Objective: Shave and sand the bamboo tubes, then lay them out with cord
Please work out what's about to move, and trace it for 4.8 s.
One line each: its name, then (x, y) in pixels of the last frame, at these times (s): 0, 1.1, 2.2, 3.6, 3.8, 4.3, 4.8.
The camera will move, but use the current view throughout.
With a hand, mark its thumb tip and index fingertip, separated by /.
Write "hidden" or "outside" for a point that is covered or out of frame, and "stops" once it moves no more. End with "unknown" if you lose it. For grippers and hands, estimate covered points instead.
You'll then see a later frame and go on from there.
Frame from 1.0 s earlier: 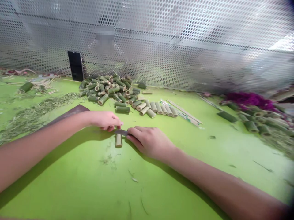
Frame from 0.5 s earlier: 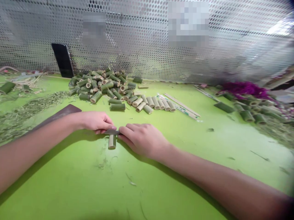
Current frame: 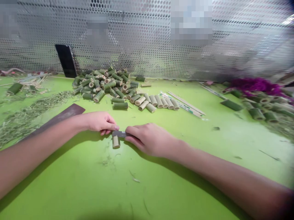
utility knife: (124, 134) (122, 129) (124, 132) (126, 134) (133, 139) (139, 131) (129, 147)
left hand: (123, 135)/(109, 135) (126, 130)/(108, 129) stops
right hand: (124, 137)/(131, 140) (124, 132)/(128, 133) (125, 135)/(129, 136) (127, 136)/(132, 139) (132, 141)/(137, 145) (135, 135)/(142, 140) (129, 149)/(135, 153)

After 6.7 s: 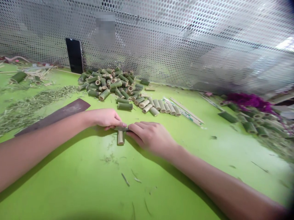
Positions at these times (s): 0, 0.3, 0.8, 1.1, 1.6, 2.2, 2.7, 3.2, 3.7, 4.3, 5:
utility knife: (127, 130) (127, 130) (132, 155) (130, 129) (127, 129) (129, 134) (130, 130) (128, 130) (132, 152) (128, 130) (128, 131)
left hand: (130, 130)/(113, 129) (130, 130)/(113, 129) (124, 126)/(115, 131) (128, 129)/(111, 130) (126, 128)/(111, 129) (126, 133)/(111, 128) (128, 131)/(111, 128) (125, 128)/(112, 128) (127, 130)/(110, 129) (128, 131)/(111, 129) (122, 129)/(115, 131)
right hand: (127, 133)/(131, 134) (127, 134)/(131, 137) (133, 153)/(137, 158) (131, 132)/(135, 134) (128, 132)/(131, 133) (129, 137)/(134, 141) (130, 133)/(134, 136) (128, 133)/(131, 136) (132, 152)/(138, 157) (127, 132)/(132, 136) (128, 134)/(131, 137)

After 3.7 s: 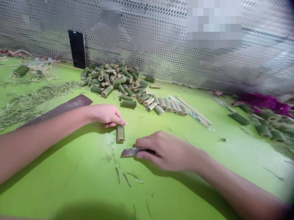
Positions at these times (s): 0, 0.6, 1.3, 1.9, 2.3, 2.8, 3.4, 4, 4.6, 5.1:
utility knife: (135, 152) (130, 129) (130, 130) (131, 129) (131, 127) (132, 156) (130, 128) (133, 136) (131, 129) (133, 143)
left hand: (129, 129)/(112, 127) (131, 130)/(113, 127) (125, 128)/(117, 129) (130, 130)/(115, 126) (128, 126)/(117, 128) (131, 129)/(114, 127) (131, 128)/(115, 128) stops
right hand: (134, 152)/(140, 157) (130, 131)/(134, 134) (131, 133)/(134, 136) (131, 131)/(135, 135) (130, 130)/(135, 135) (133, 154)/(138, 159) (130, 132)/(132, 134) (133, 141)/(136, 143) (131, 132)/(135, 135) (133, 144)/(136, 147)

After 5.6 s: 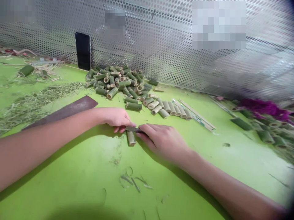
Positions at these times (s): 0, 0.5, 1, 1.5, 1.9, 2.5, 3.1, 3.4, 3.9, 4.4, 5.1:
utility knife: (138, 130) (138, 143) (139, 132) (137, 133) (142, 144) (139, 132) (136, 131) (139, 140) (138, 133) (136, 132) (140, 133)
left hand: (136, 130)/(122, 133) (133, 130)/(120, 131) (137, 133)/(120, 131) (136, 131)/(122, 131) (140, 135)/(118, 131) (137, 131)/(120, 131) (131, 129)/(120, 129) (133, 132)/(120, 131) (133, 131)/(119, 132) (129, 131)/(120, 131) (130, 132)/(120, 133)
right hand: (137, 134)/(140, 135) (139, 142)/(141, 148) (140, 134)/(143, 136) (137, 136)/(140, 139) (143, 146)/(148, 152) (142, 134)/(144, 137) (136, 135)/(141, 139) (139, 144)/(144, 149) (139, 134)/(143, 137) (137, 135)/(141, 139) (141, 135)/(143, 139)

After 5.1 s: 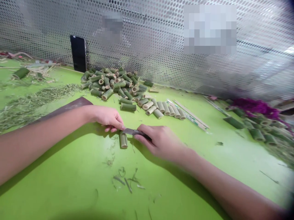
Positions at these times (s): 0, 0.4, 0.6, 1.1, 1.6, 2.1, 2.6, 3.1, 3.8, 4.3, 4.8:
short bamboo tube: (123, 140) (123, 140) (122, 139) (124, 145) (122, 142) (122, 133) (124, 136) (123, 136) (125, 136) (123, 134) (123, 134)
utility knife: (135, 133) (129, 132) (128, 132) (133, 142) (128, 136) (134, 159) (130, 130) (129, 131) (132, 129) (133, 155) (130, 129)
left hand: (125, 131)/(114, 133) (128, 133)/(115, 133) (126, 132)/(114, 132) (128, 138)/(111, 134) (129, 135)/(113, 131) (130, 127)/(114, 128) (131, 130)/(114, 128) (131, 129)/(113, 129) (134, 129)/(118, 130) (134, 127)/(121, 130) (133, 126)/(119, 129)
right hand: (135, 135)/(138, 138) (129, 135)/(134, 139) (128, 136)/(133, 140) (132, 146)/(139, 151) (129, 140)/(134, 144) (134, 158)/(139, 163) (131, 133)/(135, 136) (130, 135)/(134, 140) (132, 133)/(135, 136) (135, 152)/(138, 158) (131, 132)/(134, 135)

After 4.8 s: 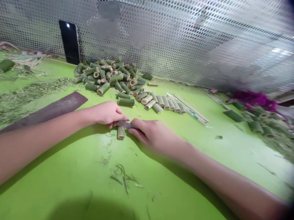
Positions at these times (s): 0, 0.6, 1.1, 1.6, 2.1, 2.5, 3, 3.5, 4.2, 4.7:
short bamboo tube: (121, 131) (120, 129) (119, 107) (122, 116) (121, 124) (120, 130) (118, 137) (121, 135) stops
utility knife: (129, 126) (134, 142) (138, 128) (139, 125) (139, 125) (138, 126) (129, 130) stops
left hand: (132, 122)/(117, 126) (133, 123)/(116, 125) (125, 117)/(121, 110) (127, 121)/(123, 118) (127, 115)/(126, 119) (128, 122)/(121, 121) (125, 128)/(120, 129) (129, 126)/(118, 126) (130, 125)/(119, 127) (132, 126)/(116, 125)
right hand: (130, 129)/(133, 131) (136, 144)/(139, 146) (139, 130)/(140, 132) (141, 127)/(141, 128) (140, 128)/(140, 128) (140, 128)/(140, 128) (131, 132)/(132, 131) (130, 131)/(130, 130) (131, 131)/(134, 132) (131, 131)/(131, 130)

